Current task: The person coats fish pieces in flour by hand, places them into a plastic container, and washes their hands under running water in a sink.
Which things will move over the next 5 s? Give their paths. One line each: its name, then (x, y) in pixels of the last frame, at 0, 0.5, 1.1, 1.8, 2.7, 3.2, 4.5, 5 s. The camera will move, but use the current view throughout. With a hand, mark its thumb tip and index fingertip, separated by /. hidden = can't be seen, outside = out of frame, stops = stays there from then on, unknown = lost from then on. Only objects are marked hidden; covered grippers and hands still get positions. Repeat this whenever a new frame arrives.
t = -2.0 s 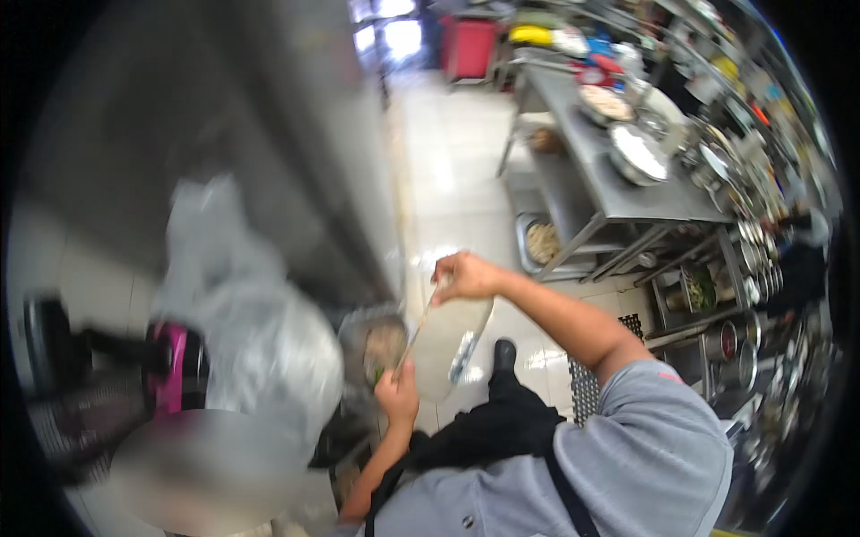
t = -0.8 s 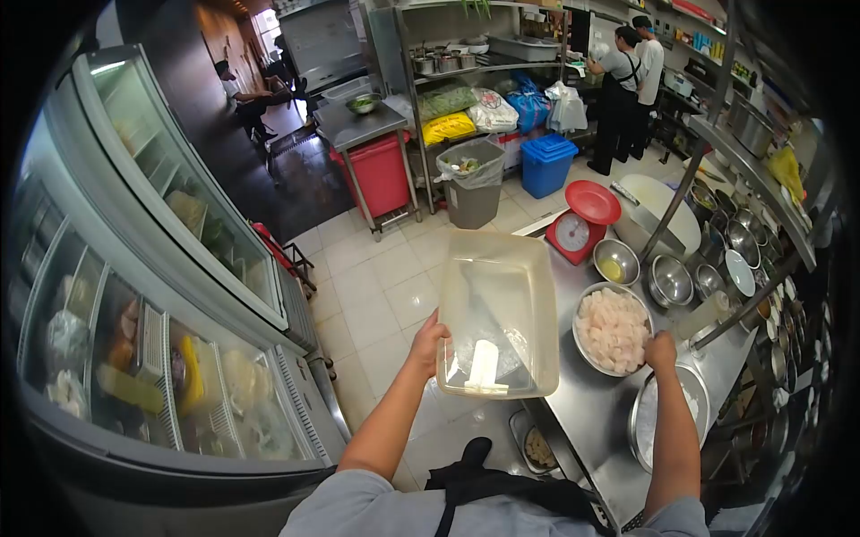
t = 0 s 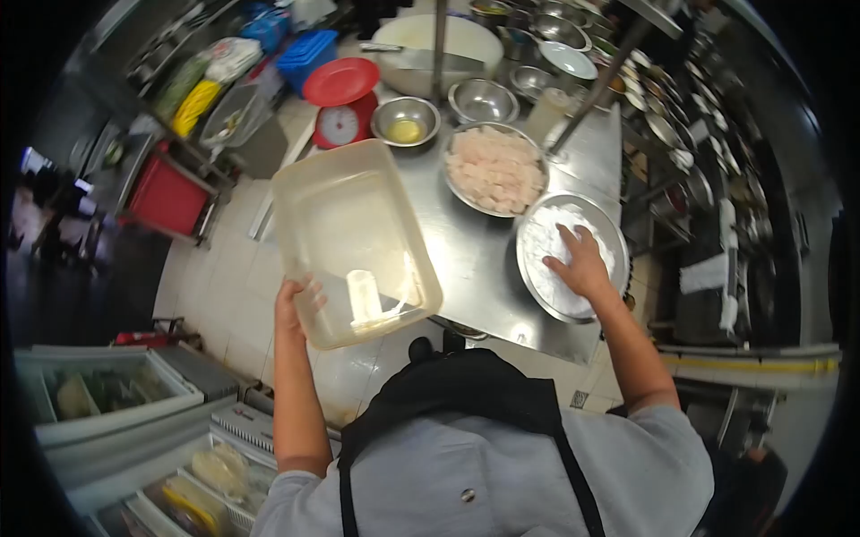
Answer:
translucent rectangular plastic container: (356, 243) (379, 249) (377, 244) (361, 242) (389, 224) stops
first handful of fish pieces: hidden hidden hidden hidden (493, 163) (576, 227) (572, 243) (572, 240)
left hand: (295, 286)/(300, 270) (325, 294)/(327, 271) (323, 290)/(321, 260) (306, 283)/(307, 250) (350, 271)/(348, 259) (288, 302)/(280, 302) (296, 367)/(291, 374) (297, 373)/(297, 384)
right hand: (552, 260)/(564, 227) (583, 228)/(579, 223) (331, 222)/(338, 189) (373, 314)/(356, 276) (497, 170)/(502, 142) (574, 207)/(569, 187) (568, 247)/(573, 235) (582, 254)/(576, 236)

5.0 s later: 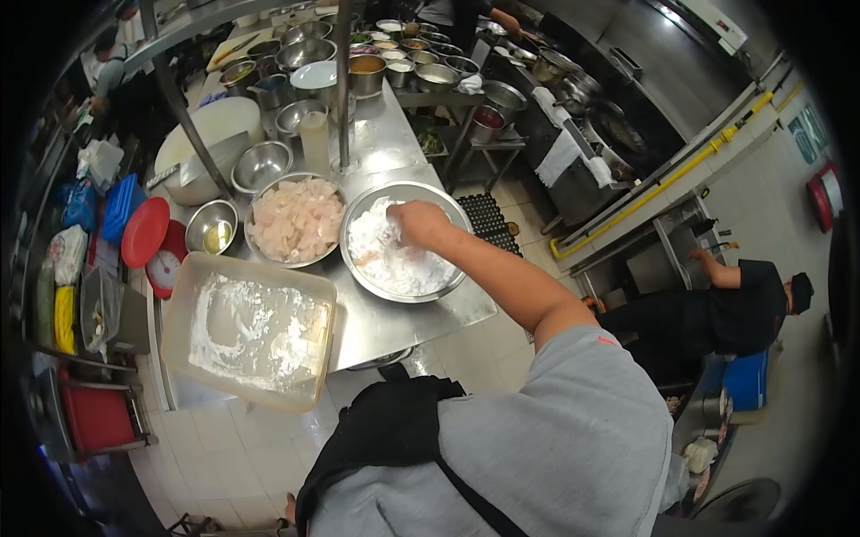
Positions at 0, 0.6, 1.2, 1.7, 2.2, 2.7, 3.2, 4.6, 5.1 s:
first handful of fish pieces: (391, 234) (397, 243) (394, 238) (393, 248) (397, 228) (409, 244) (395, 240) (404, 234) (402, 214)
left hand: (290, 493)/(298, 501) (301, 498)/(304, 502) (302, 495)/(308, 504) (313, 498)/(311, 496) (301, 496)/(311, 505) (304, 497)/(305, 495) (305, 488)/(307, 492) (310, 491)/(311, 496) (296, 488)/(312, 496)
right hand: (407, 238)/(392, 227) (411, 250)/(389, 231) (397, 250)/(384, 221) (406, 273)/(382, 234) (406, 231)/(395, 194) (426, 256)/(406, 228) (405, 244)/(395, 221) (420, 237)/(400, 207) (408, 221)/(409, 196)

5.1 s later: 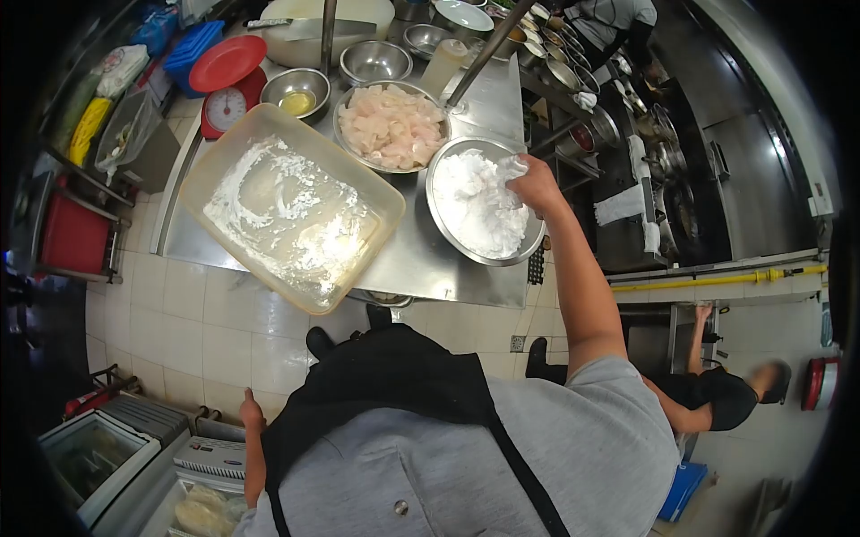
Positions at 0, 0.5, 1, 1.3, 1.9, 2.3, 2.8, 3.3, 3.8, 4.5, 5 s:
first handful of fish pieces: (508, 175) (488, 186) (512, 175) (488, 199) (506, 188) (484, 197) (399, 166) (301, 222) stops
second handful of fish pieces: hidden hidden hidden hidden hidden hidden hidden (387, 138) (404, 133) (483, 201) (479, 206)
left hand: (245, 387)/(257, 402) (248, 390)/(252, 398) (250, 387)/(252, 394) (245, 386)/(248, 393) (247, 390)/(250, 400) (247, 385)/(246, 389) (234, 299)/(238, 291) (251, 260)/(258, 267) (253, 264)/(260, 266) (222, 340)/(227, 341) (229, 361)/(232, 363)
right hand: (508, 184)/(516, 163) (489, 193)/(495, 167) (511, 185)/(512, 163) (487, 224)/(490, 178) (510, 199)/(513, 168) (487, 208)/(491, 179) (389, 186)/(384, 163) (387, 135)/(381, 97) (405, 112)/(399, 95) (482, 207)/(487, 166) (484, 215)/(486, 168)

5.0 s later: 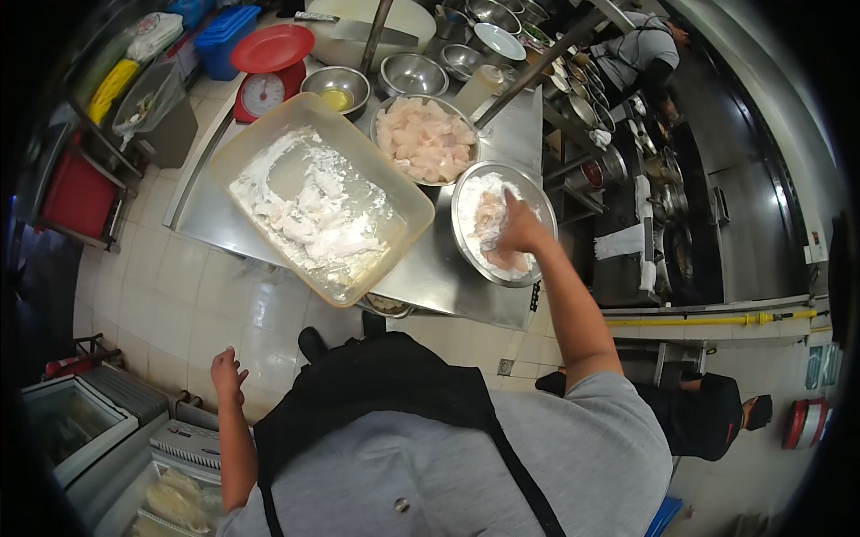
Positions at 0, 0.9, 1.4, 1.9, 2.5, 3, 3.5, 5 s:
left hand: (229, 348)/(231, 351) (232, 331)/(233, 334) (247, 399)/(250, 405) (315, 422)/(318, 425) (310, 431)/(311, 432) (297, 420)/(297, 425) stops
right hand: (501, 237)/(508, 193) (493, 217)/(504, 185) (498, 234)/(512, 196) (506, 232)/(500, 201) (513, 241)/(515, 197) (515, 227)/(515, 183) (510, 210)/(511, 187) (512, 240)/(506, 200)

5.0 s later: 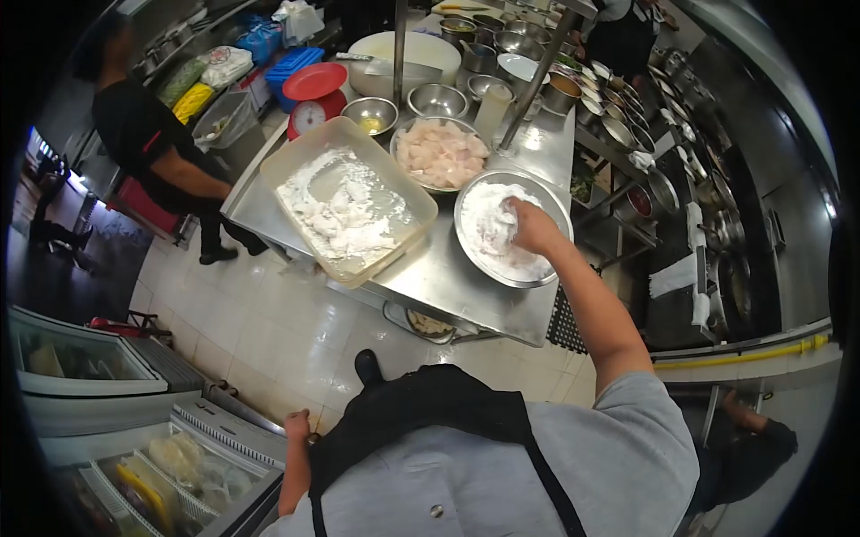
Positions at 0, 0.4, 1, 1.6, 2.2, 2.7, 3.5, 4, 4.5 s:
second handful of fish pieces: (503, 223) (493, 221) (511, 227) (495, 228) (508, 225) (511, 230) (393, 178) (359, 210) (359, 210)
left hand: (308, 410)/(304, 412) (307, 407)/(304, 410) (308, 406)/(306, 411) (300, 401)/(298, 407) (301, 408)/(297, 410) (300, 403)/(297, 406) (301, 385)/(297, 387) (302, 396)/(299, 400) (298, 396)/(296, 398)
right hand: (517, 242)/(510, 203) (504, 230)/(504, 200) (523, 236)/(513, 194) (504, 241)/(493, 202) (505, 235)/(514, 196) (516, 247)/(509, 205) (387, 179)/(385, 162) (525, 241)/(520, 211) (521, 211)/(524, 186)

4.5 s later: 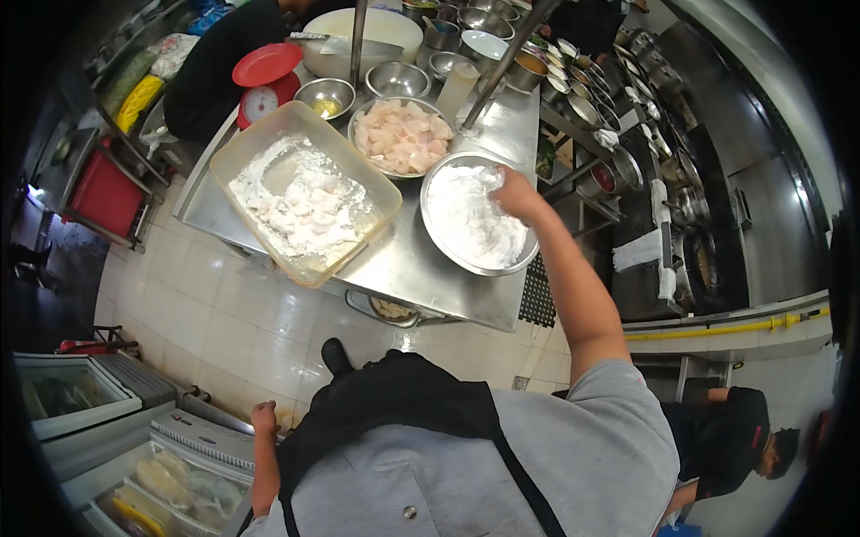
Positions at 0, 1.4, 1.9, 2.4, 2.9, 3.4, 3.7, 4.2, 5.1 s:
left hand: (273, 401)/(270, 403) (272, 402)/(272, 405) (269, 395)/(269, 398) (277, 404)/(275, 401) (284, 405)/(283, 404) (292, 401)/(291, 401) (290, 399)/(289, 397) (247, 247)/(253, 254) (251, 227)/(257, 236)
right hand: (491, 197)/(494, 171) (495, 196)/(509, 169) (446, 189)/(447, 162) (507, 209)/(504, 193) (496, 216)/(491, 198) (467, 225)/(463, 192) (476, 206)/(485, 176) (394, 181)/(399, 141) (430, 116)/(418, 114)

